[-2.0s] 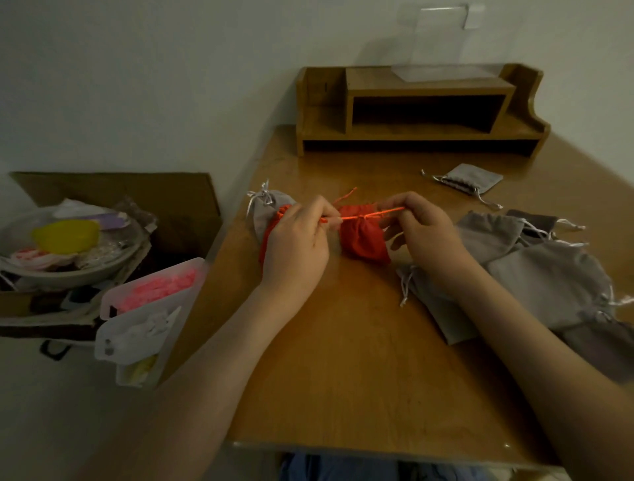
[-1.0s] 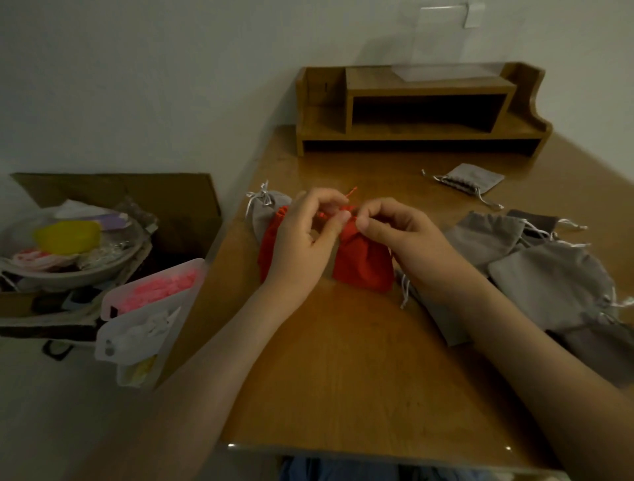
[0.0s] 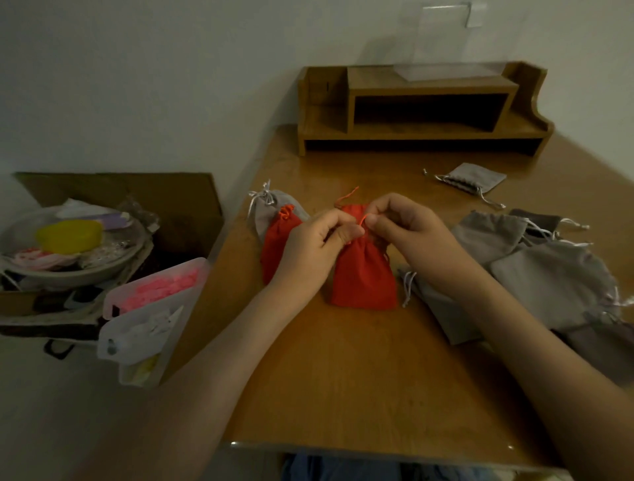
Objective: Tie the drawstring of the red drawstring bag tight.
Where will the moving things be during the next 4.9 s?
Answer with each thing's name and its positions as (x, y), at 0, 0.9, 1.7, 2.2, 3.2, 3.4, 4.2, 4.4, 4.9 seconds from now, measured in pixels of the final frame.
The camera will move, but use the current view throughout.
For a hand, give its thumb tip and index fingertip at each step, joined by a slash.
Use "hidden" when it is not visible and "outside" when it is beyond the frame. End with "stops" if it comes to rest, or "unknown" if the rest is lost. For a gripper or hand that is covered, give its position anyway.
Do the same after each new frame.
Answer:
red drawstring bag: (364, 274) (350, 271) (361, 266) (363, 266) (376, 276) (374, 276) (374, 274) (372, 273) (383, 283)
left hand: (361, 222)/(363, 229) (356, 218)/(361, 227) (345, 210)/(356, 214) (343, 216)/(345, 213) (366, 230)/(368, 223) (358, 232)/(362, 221) (355, 219)/(363, 224) (350, 217)/(358, 227) (360, 235)/(367, 238)
right hand: (365, 219)/(362, 223) (357, 233)/(344, 243) (371, 211)/(348, 236) (362, 230)/(362, 241) (357, 230)/(352, 218) (364, 215)/(358, 204) (359, 223)/(360, 216) (360, 224)/(362, 221) (368, 227)/(365, 227)

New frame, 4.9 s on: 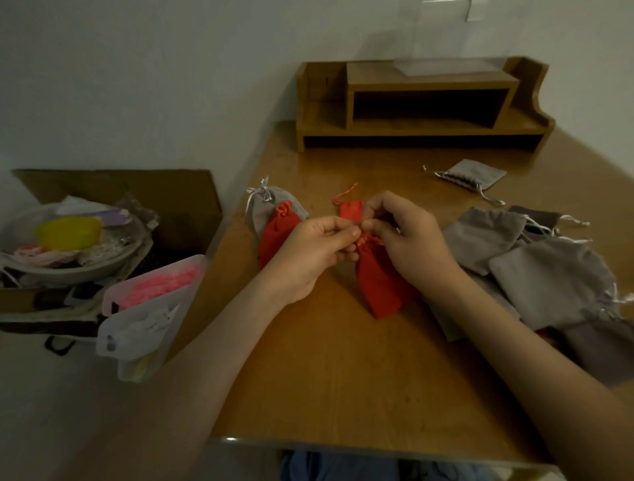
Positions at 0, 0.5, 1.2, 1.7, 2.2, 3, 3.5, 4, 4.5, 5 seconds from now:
red drawstring bag: (381, 280) (369, 278) (373, 281) (374, 283) (372, 290) (344, 277) (345, 274) (349, 274) (358, 262) (351, 260)
left hand: (358, 232)/(366, 234) (354, 222)/(360, 221) (354, 214)/(363, 220) (354, 235)/(358, 231) (358, 244)/(359, 238) (334, 237)/(340, 231) (347, 229)/(349, 227) (352, 228)/(354, 209) (348, 220)/(331, 198) (347, 215)/(331, 221)
right hand: (366, 223)/(364, 224) (353, 229)/(356, 230) (357, 236)/(355, 238) (355, 237)/(358, 236) (357, 245)/(362, 241) (348, 239)/(349, 241) (355, 231)/(347, 233) (358, 227)/(354, 231) (356, 219)/(351, 215) (357, 213)/(354, 221)

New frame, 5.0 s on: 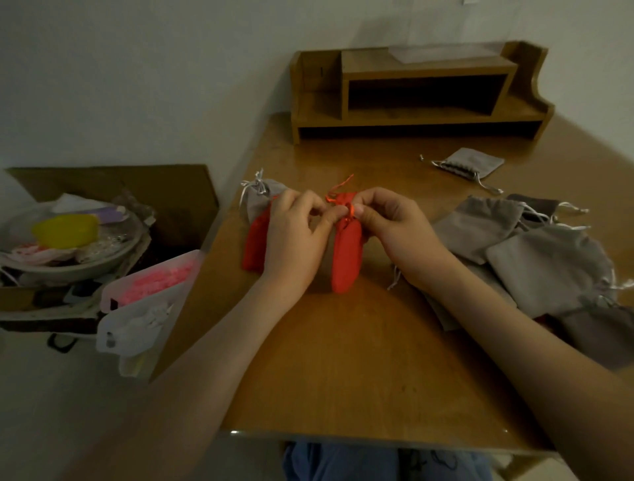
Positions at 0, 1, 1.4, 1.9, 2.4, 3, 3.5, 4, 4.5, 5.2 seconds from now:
red drawstring bag: (347, 252) (353, 250) (343, 251) (343, 245) (352, 222) (291, 228) hidden hidden hidden (305, 251)
red drawstring bag: (343, 198) (343, 198) (343, 198) (343, 198) (343, 198) (349, 243) (346, 232) (344, 245) (344, 245) (336, 216)
left hand: (342, 206)/(325, 213) (335, 205)/(333, 214) (333, 200)/(333, 213) (325, 200)/(327, 212) (365, 221)/(362, 209) (311, 213)/(264, 192) (333, 203)/(333, 180) (337, 197)/(330, 221) (311, 190)/(301, 186) (314, 184)/(316, 174)
right hand: (352, 204)/(349, 212) (355, 208)/(349, 218) (357, 209)/(361, 207) (373, 201)/(372, 203) (373, 193)/(368, 197) (356, 222)/(364, 221) (358, 217)/(346, 181) (352, 206)/(334, 225) (369, 201)/(372, 220) (382, 199)/(378, 184)

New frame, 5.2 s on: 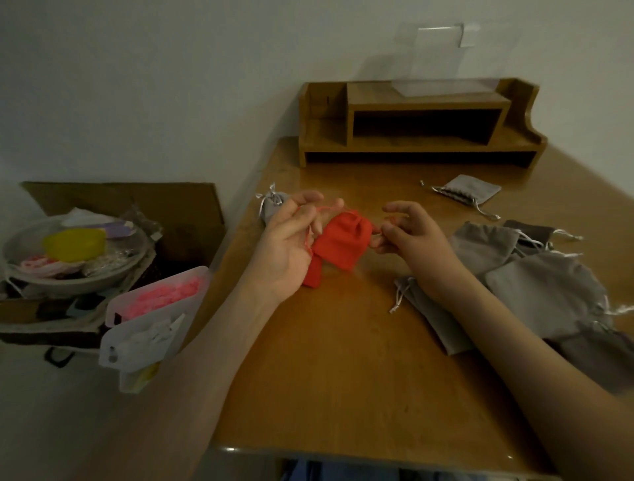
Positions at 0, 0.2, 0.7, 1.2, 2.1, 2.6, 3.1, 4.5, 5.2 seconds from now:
red drawstring bag: (344, 240) (350, 249) (342, 270) (356, 274) (364, 285) (349, 292) (350, 282) (382, 313) (357, 303)
left hand: (322, 208)/(324, 199) (327, 211)/(331, 198) (327, 213)/(335, 198) (346, 205)/(372, 204) (321, 207)/(372, 221) (304, 205)/(306, 188) (365, 242)/(353, 254) (374, 263)/(367, 285) (346, 225)/(361, 242)
right hand: (385, 223)/(382, 208) (388, 228)/(375, 205) (365, 230)/(349, 226) (351, 242)/(343, 246) (332, 266)/(328, 258) (354, 245)/(350, 249) (354, 247)/(349, 252) (350, 240)/(340, 204) (348, 265)/(347, 247)

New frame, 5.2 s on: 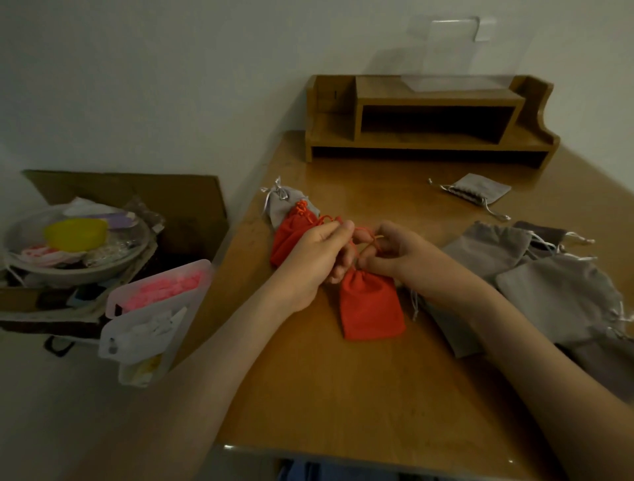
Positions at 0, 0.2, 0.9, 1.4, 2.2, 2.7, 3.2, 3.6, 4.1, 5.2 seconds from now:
red drawstring bag: (371, 303) (370, 291) (390, 273) (390, 273) (384, 297) (385, 296) (391, 287) (380, 298) (374, 296) (388, 255)
left hand: (354, 222)/(369, 239) (353, 227)/(368, 233) (366, 237)/(372, 231) (360, 228)/(361, 225) (357, 229)/(362, 220) (363, 225)/(370, 220) (369, 240)/(375, 234) (357, 233)/(354, 233) (359, 225)/(362, 228) (343, 199)/(350, 236)
right hand: (355, 263)/(355, 244) (365, 250)/(357, 245) (384, 233)/(376, 213) (377, 230)/(368, 207) (366, 245)/(353, 241) (374, 236)/(366, 247) (383, 227)/(374, 222) (367, 243)/(354, 235) (369, 236)/(368, 238) (399, 201)/(401, 217)

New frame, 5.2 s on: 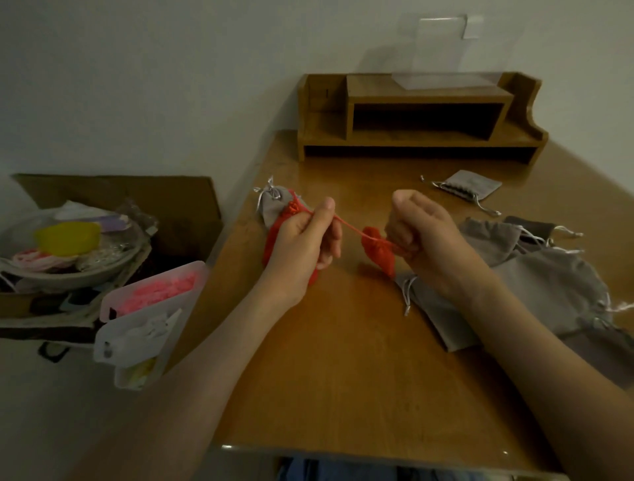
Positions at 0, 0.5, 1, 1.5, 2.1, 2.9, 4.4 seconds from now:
red drawstring bag: (379, 252) (364, 273) (362, 270) (343, 269) (342, 274) (344, 249) (362, 283)
left hand: (334, 197)/(342, 234) (341, 202)/(365, 212) (358, 225)/(367, 231) (357, 219)/(357, 228) (351, 219)/(359, 229) (337, 209)/(350, 213) (352, 235)/(357, 244)
right hand: (390, 198)/(392, 214) (350, 239)/(351, 249) (367, 218)/(357, 227) (356, 228)/(339, 207) (360, 228)/(345, 212) (350, 231)/(352, 263) (350, 243)/(351, 224)

